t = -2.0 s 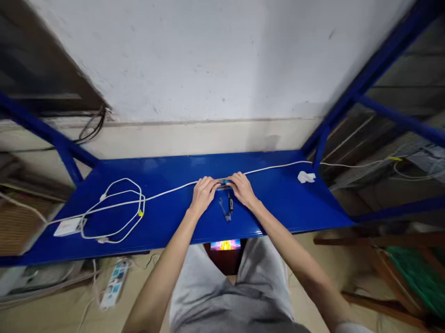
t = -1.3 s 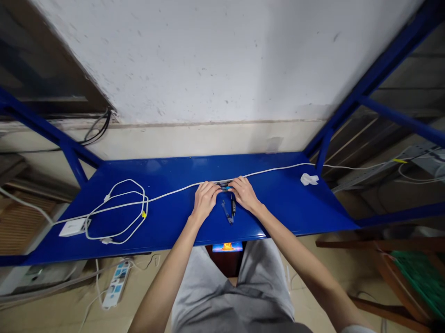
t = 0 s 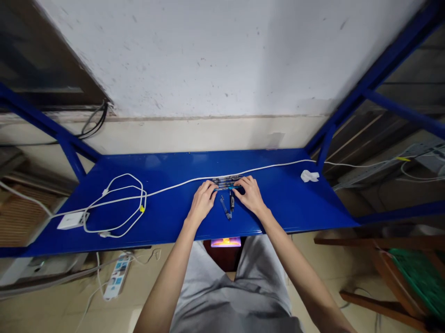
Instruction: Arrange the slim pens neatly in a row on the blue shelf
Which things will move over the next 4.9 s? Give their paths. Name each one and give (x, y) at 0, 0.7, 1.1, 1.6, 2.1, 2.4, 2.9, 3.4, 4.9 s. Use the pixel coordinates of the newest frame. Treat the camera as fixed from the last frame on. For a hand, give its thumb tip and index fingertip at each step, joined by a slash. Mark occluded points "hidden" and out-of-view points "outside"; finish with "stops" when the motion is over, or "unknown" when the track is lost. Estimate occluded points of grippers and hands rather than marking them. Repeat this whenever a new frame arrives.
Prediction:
translucent gray pen: (225, 207) (225, 207) (225, 207) (227, 209) (223, 201) (221, 205) (220, 201) (219, 201) (225, 198)
left hand: (216, 191)/(220, 189) (217, 190)/(220, 191) (218, 202)/(218, 206) (224, 199)/(220, 204) (221, 196)/(217, 202) (223, 197)/(219, 204) (223, 197)/(219, 204) (221, 197)/(218, 205) (225, 198)/(226, 198)
right hand: (233, 188)/(234, 187) (235, 188)/(235, 189) (234, 189)/(234, 190) (239, 195)/(238, 198) (228, 195)/(230, 196) (230, 198)/(233, 196) (234, 195)/(235, 194) (234, 192)/(236, 194) (246, 183)/(248, 184)

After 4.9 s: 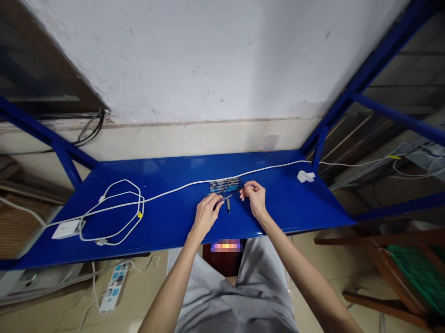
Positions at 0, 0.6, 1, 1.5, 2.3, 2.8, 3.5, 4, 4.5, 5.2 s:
translucent gray pen: (222, 201) (215, 196) (217, 194) (213, 192) (207, 190) (206, 190) (206, 190) (210, 196) (208, 199) (205, 193)
black pen: (228, 204) (228, 204) (228, 204) (228, 204) (228, 204) (228, 204) (228, 204) (228, 204) (225, 204) (230, 194)
left hand: (223, 201)/(224, 200) (214, 197)/(218, 196) (212, 197)/(215, 199) (211, 196)/(214, 199) (218, 188)/(222, 187) (217, 188)/(222, 187) (217, 188)/(222, 187) (228, 195)/(228, 192) (222, 191)/(225, 186) (219, 188)/(223, 190)
right hand: (244, 185)/(245, 186) (219, 190)/(224, 196) (224, 192)/(227, 196) (225, 194)/(224, 196) (228, 185)/(228, 186) (228, 186)/(229, 186) (228, 185)/(228, 185) (226, 190)/(230, 192) (224, 199)/(223, 197) (233, 195)/(227, 191)

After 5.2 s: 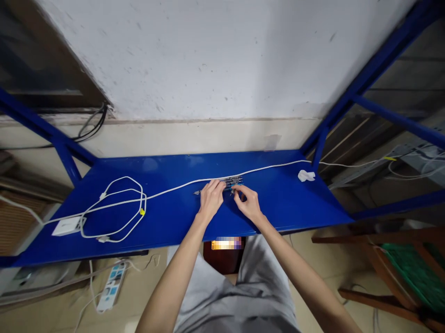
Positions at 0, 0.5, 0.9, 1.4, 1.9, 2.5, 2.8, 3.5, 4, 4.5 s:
translucent gray pen: (209, 191) (211, 192) (212, 192) (211, 193) (212, 192) (213, 192) (213, 187) (223, 187) stops
left hand: (222, 186)/(226, 188) (226, 189)/(230, 188) (228, 190)/(231, 189) (227, 190)/(230, 189) (229, 191)/(230, 187) (221, 194)/(227, 177) (225, 195)/(232, 179) (221, 185)/(221, 179) (223, 187)/(225, 188) (224, 187)/(225, 188)
right hand: (236, 193)/(230, 189) (237, 191)/(235, 187) (246, 180)/(241, 183) (242, 183)/(238, 184) (237, 186)/(235, 186) (221, 191)/(220, 192) (223, 187)/(222, 192) (234, 179)/(232, 181) (235, 182)/(236, 188) (234, 181)/(236, 192)

